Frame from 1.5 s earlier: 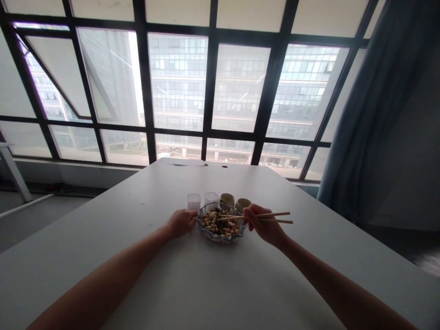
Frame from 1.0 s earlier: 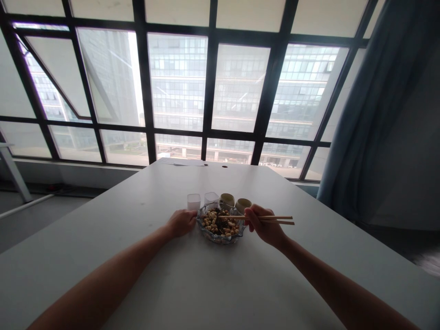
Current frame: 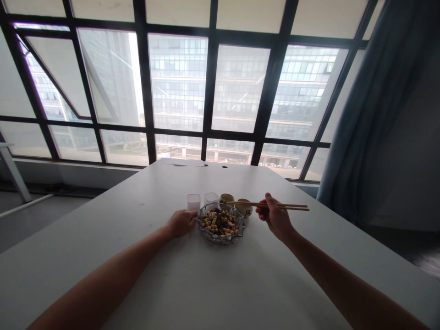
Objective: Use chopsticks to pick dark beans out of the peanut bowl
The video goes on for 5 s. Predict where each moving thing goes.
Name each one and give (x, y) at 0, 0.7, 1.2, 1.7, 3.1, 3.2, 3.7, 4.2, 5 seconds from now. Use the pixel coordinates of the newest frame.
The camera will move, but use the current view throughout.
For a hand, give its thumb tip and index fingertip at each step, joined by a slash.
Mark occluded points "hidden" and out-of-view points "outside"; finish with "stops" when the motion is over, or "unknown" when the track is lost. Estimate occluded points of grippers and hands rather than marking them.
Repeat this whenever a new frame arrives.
pair of wooden chopsticks: (266, 205) (251, 244) (265, 215) (267, 211) (266, 212) (266, 212) (252, 201) (226, 200) (250, 208)
dark bean: (224, 203) hidden hidden hidden (222, 203) (223, 202) (212, 193) (195, 195) hidden
left hand: (195, 218)/(196, 222) (195, 218)/(197, 221) (195, 217)/(196, 221) (195, 215)/(194, 220) (191, 210)/(191, 208) (190, 209)/(191, 208) (192, 209)/(193, 207) (193, 209)/(194, 208) (192, 207)/(193, 203)
right hand: (266, 191)/(261, 203) (237, 244)/(244, 242) (259, 206)/(256, 215) (267, 200)/(261, 209) (267, 200)/(260, 210) (266, 200)/(260, 209) (250, 188)/(245, 199) (220, 192)/(221, 203) (239, 198)/(245, 213)

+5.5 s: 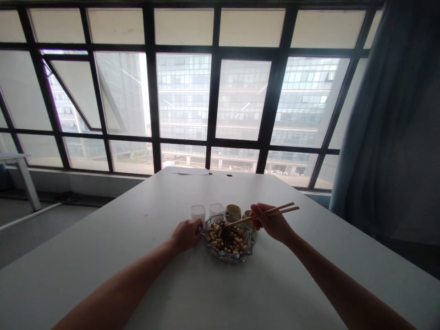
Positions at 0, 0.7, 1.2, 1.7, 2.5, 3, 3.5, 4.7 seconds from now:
pair of wooden chopsticks: (262, 215) (261, 224) (261, 224) (255, 222) (253, 222) (261, 217) (266, 214) (266, 217)
right hand: (250, 206)/(252, 219) (246, 216)/(254, 230) (249, 211)/(256, 229) (243, 214)/(249, 227) (247, 208)/(248, 224) (252, 206)/(255, 221) (259, 200)/(259, 216) (254, 208)/(258, 222)

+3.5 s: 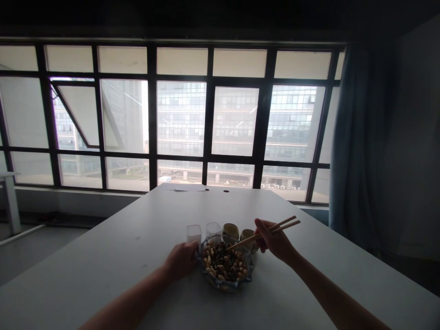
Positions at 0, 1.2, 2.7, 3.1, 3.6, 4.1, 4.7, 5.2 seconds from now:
pair of wooden chopsticks: (263, 234) (263, 237) (269, 224) (269, 235) (266, 242) stops
dark bean: hidden hidden (225, 227) (225, 233) (226, 236) stops
left hand: (196, 257)/(195, 257) (195, 257)/(196, 256) (195, 257)/(195, 256) (196, 256)/(196, 256) (194, 244)/(196, 232) (191, 242)/(192, 241) (191, 239)/(191, 238) (189, 238)/(190, 232)
right hand: (255, 219)/(256, 236) (250, 227)/(256, 242) (266, 206)/(266, 221) (256, 223)/(259, 237) (249, 232)/(258, 246) stops

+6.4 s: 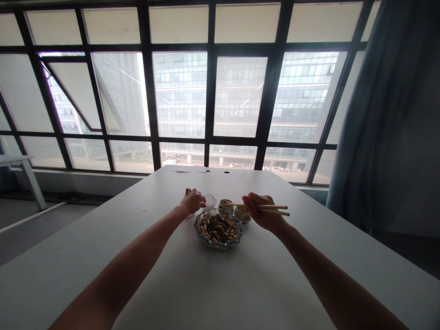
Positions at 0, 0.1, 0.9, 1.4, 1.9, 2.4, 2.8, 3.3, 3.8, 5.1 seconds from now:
pair of wooden chopsticks: (256, 207) (255, 208) (250, 207) (248, 212) (246, 210) (247, 215) (245, 215) (248, 206) (245, 212) (259, 198)
left hand: (205, 205)/(205, 204) (204, 203)/(205, 202) (206, 199)/(206, 198) (205, 200)/(203, 202) (198, 213)/(191, 223) (201, 218)/(192, 232) stops
right hand: (243, 198)/(250, 211) (242, 199)/(249, 211) (239, 200)/(242, 211) (237, 199)/(243, 218) (236, 202)/(241, 214) (235, 205)/(245, 220) (233, 205)/(241, 221) (239, 198)/(243, 211) (232, 207)/(240, 219) (255, 184)/(253, 198)

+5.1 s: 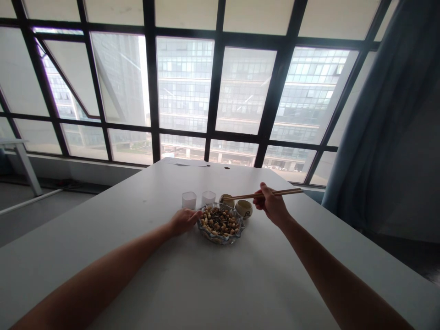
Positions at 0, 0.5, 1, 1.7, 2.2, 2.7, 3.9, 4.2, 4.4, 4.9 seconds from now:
pair of wooden chopsticks: (263, 194) (260, 205) (259, 204) (259, 204) (258, 204) (256, 203) (259, 205) (251, 211) (243, 211) (252, 206)
dark bean: (225, 199) (228, 199) (228, 200) (227, 200) (226, 201) (226, 200) (227, 189) (220, 193) (218, 194) hidden
left hand: (202, 211)/(192, 226) (202, 211)/(192, 226) (197, 210)/(194, 216) (190, 208)/(191, 207) (191, 207)/(192, 206) (191, 207)/(192, 199) (207, 195)/(206, 198) (210, 195)/(209, 199) (211, 196)/(210, 199) (209, 197)/(207, 200)
right hand: (260, 180)/(257, 194) (245, 196)/(253, 208) (245, 196)/(252, 208) (243, 197)/(254, 207) (244, 197)/(252, 209) (242, 198)/(253, 208) (248, 195)/(251, 208) (243, 202)/(246, 214) (234, 207)/(237, 213) (243, 198)/(244, 211)

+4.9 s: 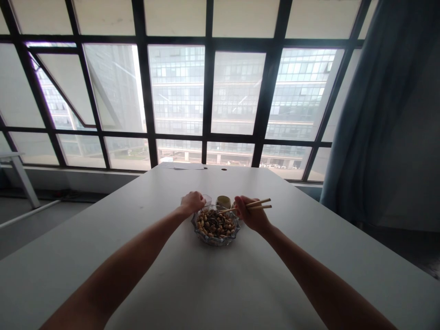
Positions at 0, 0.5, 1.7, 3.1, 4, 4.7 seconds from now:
left hand: (205, 200)/(203, 203) (199, 209)/(191, 217) (196, 210)/(188, 220) stops
right hand: (235, 199)/(237, 212) (233, 199)/(238, 215) (236, 195)/(238, 208) (233, 203)/(243, 212) (230, 208)/(241, 217) (231, 207)/(240, 216)

